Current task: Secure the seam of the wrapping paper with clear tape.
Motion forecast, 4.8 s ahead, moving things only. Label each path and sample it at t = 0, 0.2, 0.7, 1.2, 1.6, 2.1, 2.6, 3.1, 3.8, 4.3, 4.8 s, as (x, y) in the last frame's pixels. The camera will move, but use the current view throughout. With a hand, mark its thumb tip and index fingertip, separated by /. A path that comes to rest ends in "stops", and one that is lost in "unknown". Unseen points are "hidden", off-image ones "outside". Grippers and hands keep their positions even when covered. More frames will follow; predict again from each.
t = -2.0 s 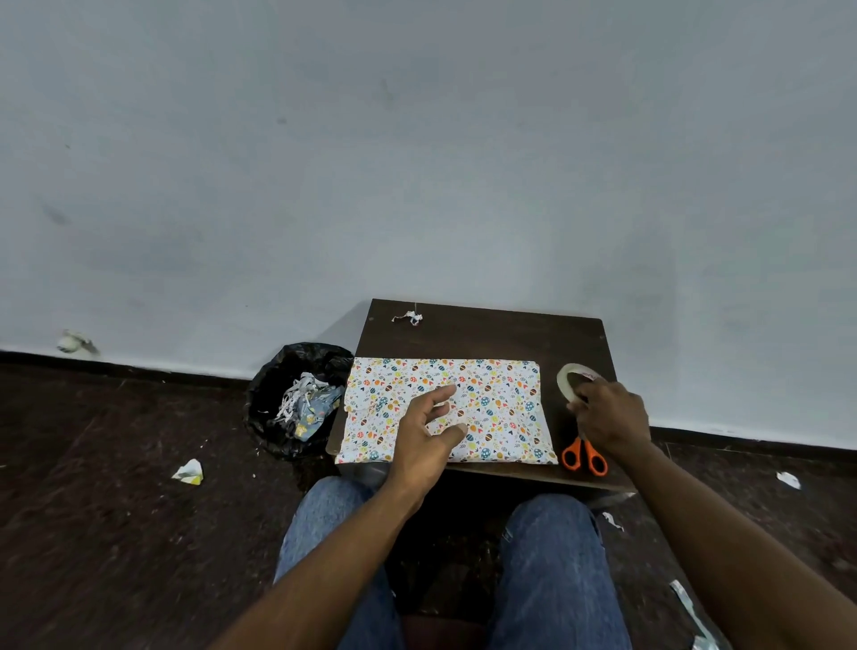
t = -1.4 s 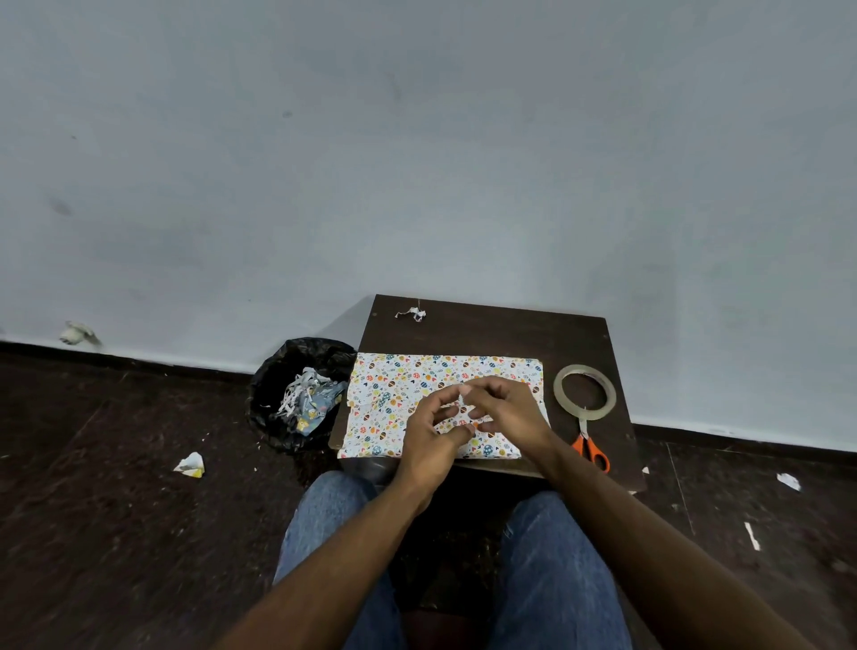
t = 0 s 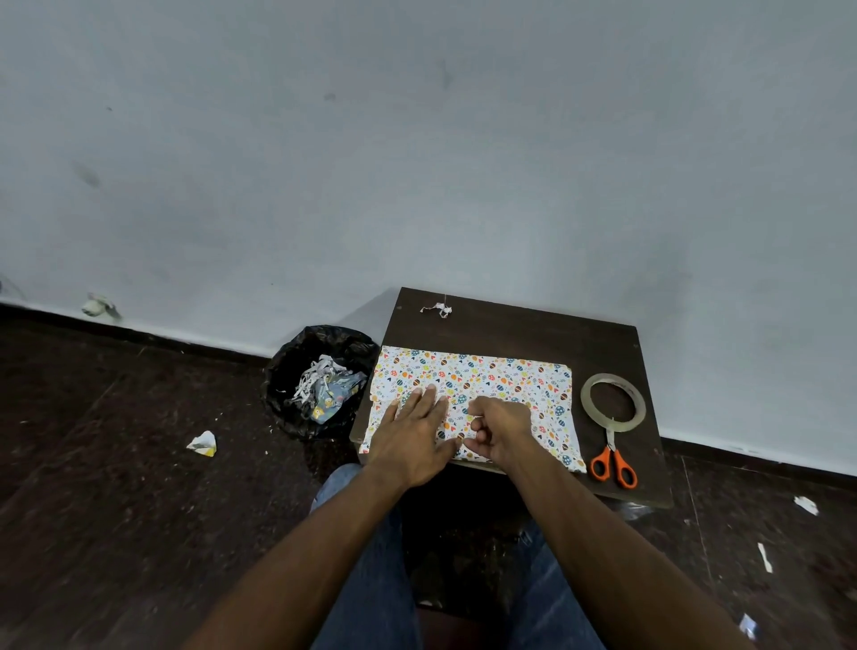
roll of clear tape: (613, 402) (613, 402) (613, 402) (613, 402) (613, 402) (614, 400) (600, 386) (510, 401) (513, 418) (503, 425) (502, 426)
left hand: (457, 433)/(443, 389) (457, 434)/(443, 390) (459, 433)/(443, 390) (458, 433)/(444, 390) (458, 433)/(444, 389) (458, 433)/(444, 390) (458, 432)/(445, 390) (489, 411)/(496, 410) (482, 416)/(480, 425) (490, 403)/(487, 408) (498, 407)/(500, 387)
right hand: (469, 411)/(468, 413) (472, 408)/(470, 414) (465, 407)/(469, 416) (469, 413)/(480, 429) (501, 412)/(509, 435) (599, 427)/(605, 418) (594, 414)/(594, 410) (499, 432)/(500, 430) (498, 444)/(501, 440) (499, 425)/(500, 417) (505, 416)/(503, 408)

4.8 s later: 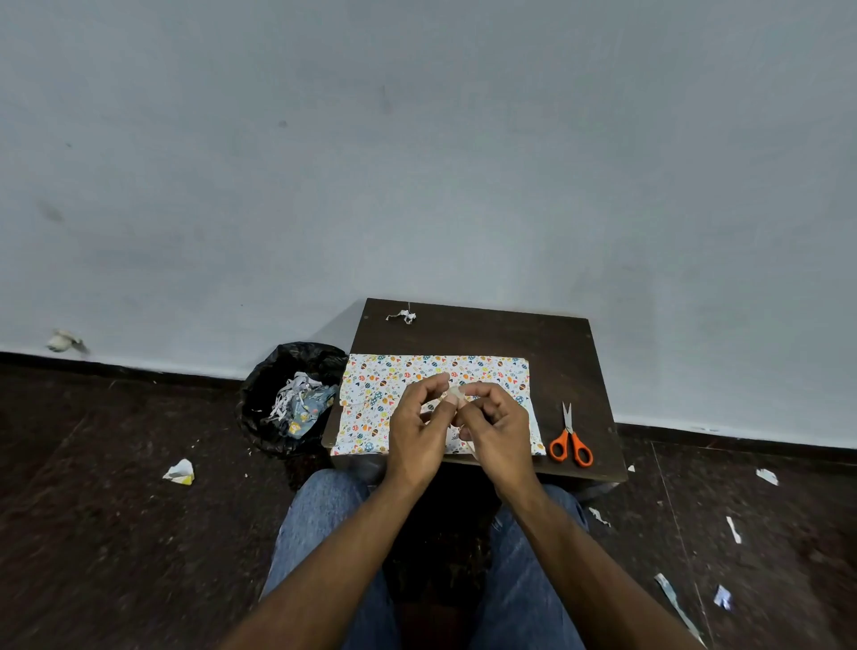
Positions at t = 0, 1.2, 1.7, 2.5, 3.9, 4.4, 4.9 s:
roll of clear tape: (457, 413) (465, 427) (465, 421) (463, 418) (456, 434) (463, 448) (460, 452)
orange-handled scissors: (569, 438) (569, 438) (569, 438) (569, 438) (504, 421) (492, 423) (491, 427)
left hand: (452, 396)/(453, 377) (453, 398)/(456, 394) (455, 392)/(463, 397) (455, 403)/(458, 367) (444, 397)/(455, 377) (457, 413)/(470, 391) (455, 414)/(466, 390)
right hand: (461, 404)/(457, 396) (463, 402)/(461, 410) (456, 406)/(458, 397) (490, 428)/(488, 415) (502, 446)/(532, 440) (497, 443)/(527, 431) (497, 444)/(536, 436)

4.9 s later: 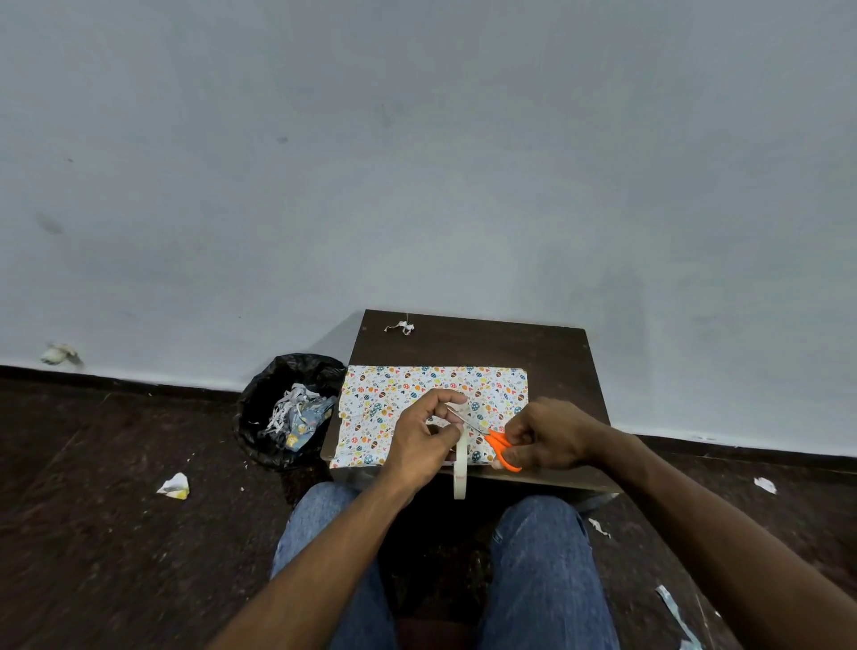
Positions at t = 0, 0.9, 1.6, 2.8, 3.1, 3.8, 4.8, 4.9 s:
roll of clear tape: (461, 464) (469, 468) (481, 428) (511, 397) (569, 391) (567, 400) stops
orange-handled scissors: (491, 438) (569, 441) stops
small piece of clear tape: hidden (458, 389) (440, 362) (439, 371) (446, 387) (450, 397) (434, 414) (427, 413)
left hand: (455, 425)/(465, 401) (460, 431)/(462, 390) (464, 420)/(443, 363) (461, 414)/(443, 370) (455, 423)/(451, 386) (456, 430)/(455, 394) (416, 441)/(398, 401) (415, 439)/(396, 401)
right hand: (497, 455)/(536, 447) (570, 457)/(585, 467) (462, 436)/(492, 451) (495, 421)/(514, 431) (549, 405)/(564, 413) (476, 392)/(477, 391) (435, 412)/(436, 422) (427, 410)/(428, 417)

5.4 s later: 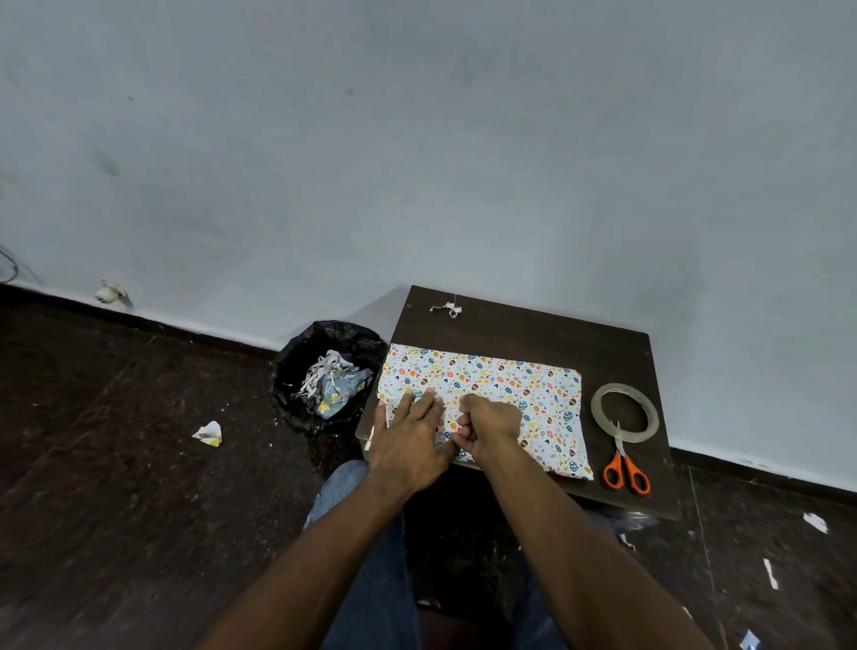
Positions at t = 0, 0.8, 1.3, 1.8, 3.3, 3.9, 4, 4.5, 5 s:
roll of clear tape: (624, 413) (624, 413) (624, 413) hidden (509, 414) (504, 433) (506, 434) (504, 453) (503, 454)
left hand: (456, 434)/(437, 391) (459, 434)/(439, 393) (460, 433)/(440, 393) (458, 434)/(439, 392) (489, 422)/(489, 423) (485, 416)/(482, 426) (494, 418)/(485, 428) (502, 421)/(489, 384) (497, 421)/(502, 418)
right hand: (462, 407)/(461, 412) (455, 403)/(460, 413) (461, 418)/(468, 429) (599, 399)/(601, 405) (499, 447)/(502, 442) (500, 444)/(504, 444) (506, 444)/(509, 428) (504, 440)/(494, 421) (500, 444)/(495, 422)

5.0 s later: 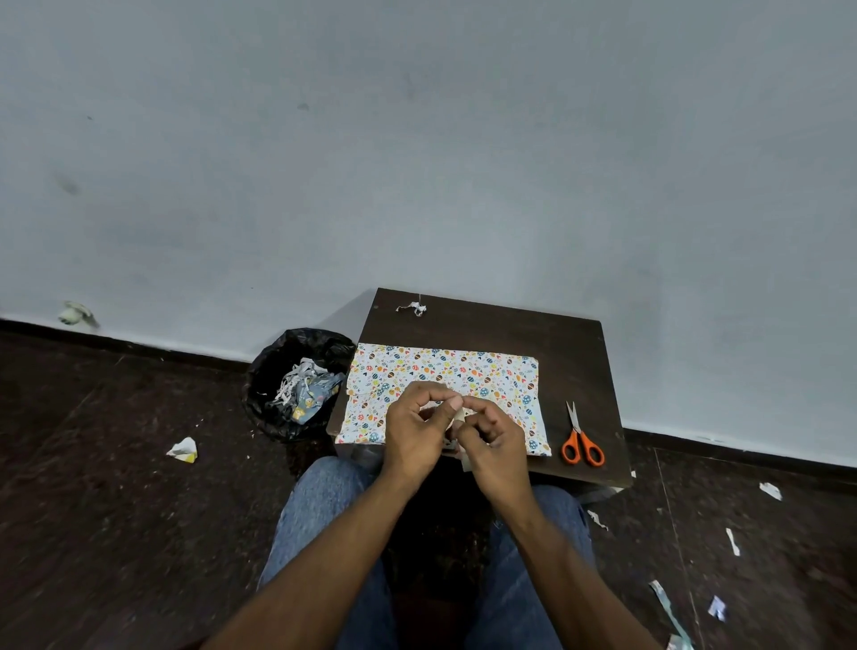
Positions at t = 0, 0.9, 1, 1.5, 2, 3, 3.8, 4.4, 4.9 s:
roll of clear tape: (462, 434) (466, 425) (464, 427) (463, 427) (460, 433) (461, 442) (462, 446) (477, 409) (495, 400)
orange-handled scissors: (578, 437) (578, 437) (578, 437) (577, 435) (535, 408) (507, 425) (568, 430) stops
small piece of clear tape: hidden hidden hidden hidden hidden hidden (467, 380) (445, 346) (430, 342)
left hand: (455, 404)/(458, 400) (465, 412)/(465, 380) (460, 410)/(465, 379) (466, 409)/(468, 379) (453, 399)/(464, 379) (465, 407)/(476, 385) (457, 413)/(465, 386) (470, 407)/(448, 345) (471, 397)/(433, 339)
right hand: (459, 426)/(452, 404) (495, 429)/(493, 405) (528, 426)/(523, 413) (568, 450)/(594, 461) (536, 424)/(548, 432) (514, 441)/(549, 438) (567, 449)/(584, 461) (468, 432)/(485, 444) (470, 428)/(488, 440)

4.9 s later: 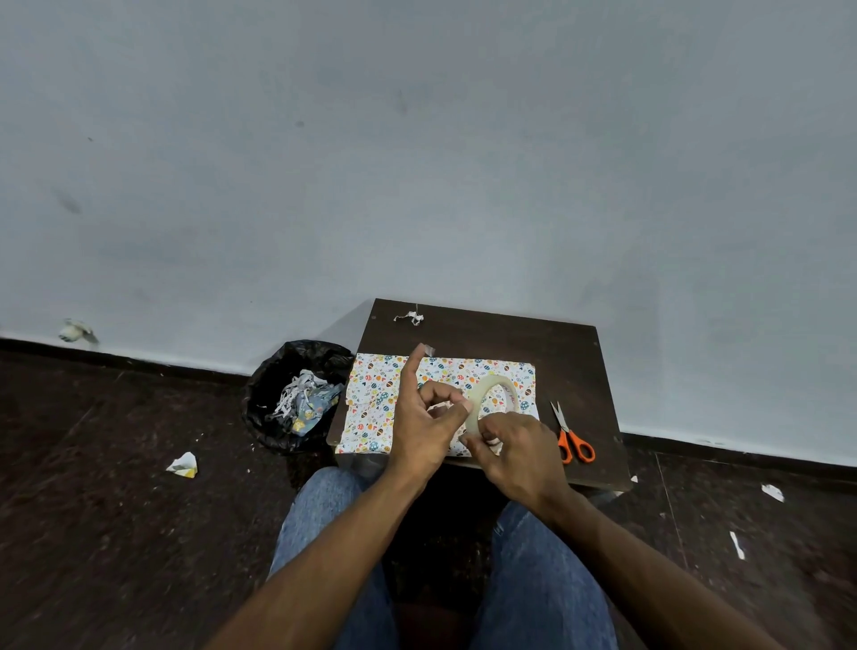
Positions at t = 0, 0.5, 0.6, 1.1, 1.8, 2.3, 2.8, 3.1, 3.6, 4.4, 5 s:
roll of clear tape: (491, 406) (490, 406) (499, 399) (575, 388) stops
small piece of clear tape: (427, 350) (435, 352) (436, 356) (448, 382) (448, 390) (436, 413) (397, 404) (395, 400) (395, 400) hidden hidden
left hand: (468, 404)/(430, 347) (467, 400)/(434, 350) (465, 405)/(440, 356) (454, 413)/(452, 382) (444, 420)/(451, 385) (408, 427)/(393, 391) (401, 430)/(392, 394) (399, 431)/(392, 395) (402, 431)/(394, 394) (407, 432)/(392, 394) (408, 436)/(394, 389)
right hand: (468, 434)/(486, 446) (468, 434)/(486, 446) (486, 429)/(501, 440) (575, 405)/(572, 399) (453, 393)/(448, 401) (439, 412)/(436, 418) (399, 406)/(398, 408) (399, 408)/(401, 408) (399, 407)/(397, 409) (411, 417)/(421, 432) (464, 391)/(473, 358)

